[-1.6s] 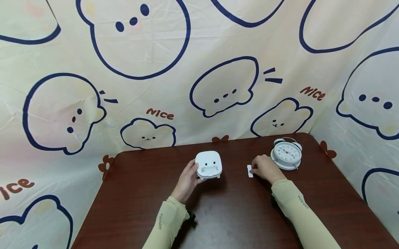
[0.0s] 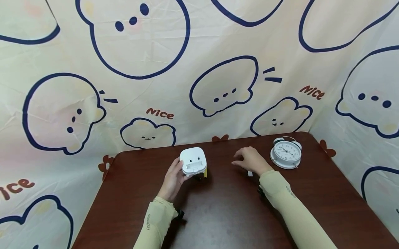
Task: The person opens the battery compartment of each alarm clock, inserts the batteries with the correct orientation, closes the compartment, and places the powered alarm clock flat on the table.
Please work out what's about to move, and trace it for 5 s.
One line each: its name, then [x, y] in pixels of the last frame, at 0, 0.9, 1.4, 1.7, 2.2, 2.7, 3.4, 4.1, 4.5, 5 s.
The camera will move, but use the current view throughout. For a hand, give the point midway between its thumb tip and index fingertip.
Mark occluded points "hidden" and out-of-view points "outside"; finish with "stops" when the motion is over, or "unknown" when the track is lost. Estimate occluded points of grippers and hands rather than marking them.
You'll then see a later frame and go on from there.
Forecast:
white square alarm clock: [193, 161] [184, 162] [183, 162] [183, 162] [184, 163] [184, 163] [185, 163] [187, 163] stops
yellow battery: [205, 172] [205, 172] [205, 172] [205, 171] [212, 169] [219, 157] [227, 155] [227, 157] stops
left hand: [180, 157] [171, 159] [170, 160] [171, 160] [171, 160] [172, 161] [172, 161] [174, 161] stops
right hand: [229, 161] [200, 172] [199, 174] [200, 173] [206, 171] [214, 157] [219, 150] [218, 158] [218, 157] [220, 152]

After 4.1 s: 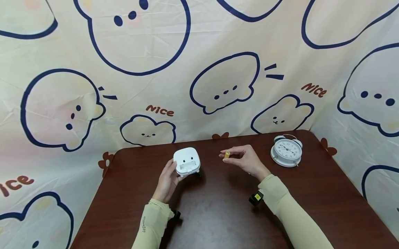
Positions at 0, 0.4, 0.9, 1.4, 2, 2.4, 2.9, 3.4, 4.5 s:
yellow battery: [227, 155] [228, 154] [228, 157] [231, 157] [231, 158] [231, 161] [229, 163] [227, 163] [226, 158]

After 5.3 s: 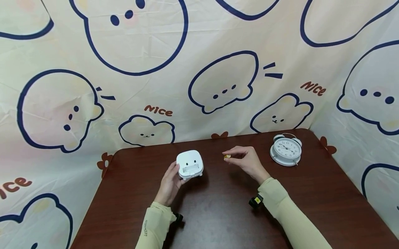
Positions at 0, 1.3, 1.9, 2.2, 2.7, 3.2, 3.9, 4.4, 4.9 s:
right hand: [220, 156] [224, 148] [224, 148] [225, 148] [224, 149] [222, 153] [222, 151] [221, 158] [221, 156]

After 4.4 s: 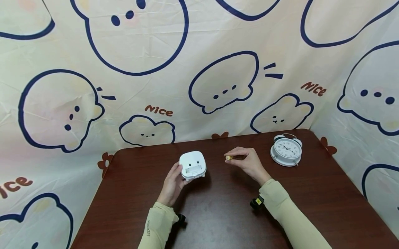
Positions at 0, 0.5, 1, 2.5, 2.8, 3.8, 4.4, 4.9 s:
white square alarm clock: [193, 165] [194, 165] [195, 166] [200, 167] stops
yellow battery: [228, 158] [229, 154] [228, 157] [209, 169] [207, 170] [203, 172] [199, 173] [199, 171]
left hand: [181, 162] [181, 162] [183, 162] [188, 163] stops
right hand: [221, 158] [222, 156] [222, 155] [208, 167] [206, 169] [204, 172] [202, 174] [202, 177]

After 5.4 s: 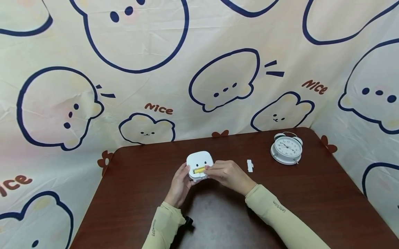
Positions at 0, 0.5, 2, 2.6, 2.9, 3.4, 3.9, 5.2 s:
right hand: [203, 176] [204, 176] [207, 170] [228, 156] [236, 159] [241, 164] stops

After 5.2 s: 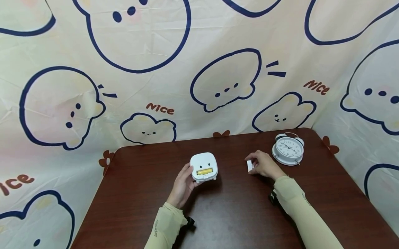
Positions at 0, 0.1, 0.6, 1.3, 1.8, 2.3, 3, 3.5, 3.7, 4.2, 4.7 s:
white battery cover: [249, 166] [249, 167] [244, 163] [232, 160] [232, 156] [233, 154] [234, 151] [234, 154] [232, 154] [229, 155] [229, 157]
right hand: [243, 167] [243, 166] [239, 161] [226, 157] [226, 153] [227, 150] [229, 149] [228, 153] [227, 154] [228, 158] [226, 155]

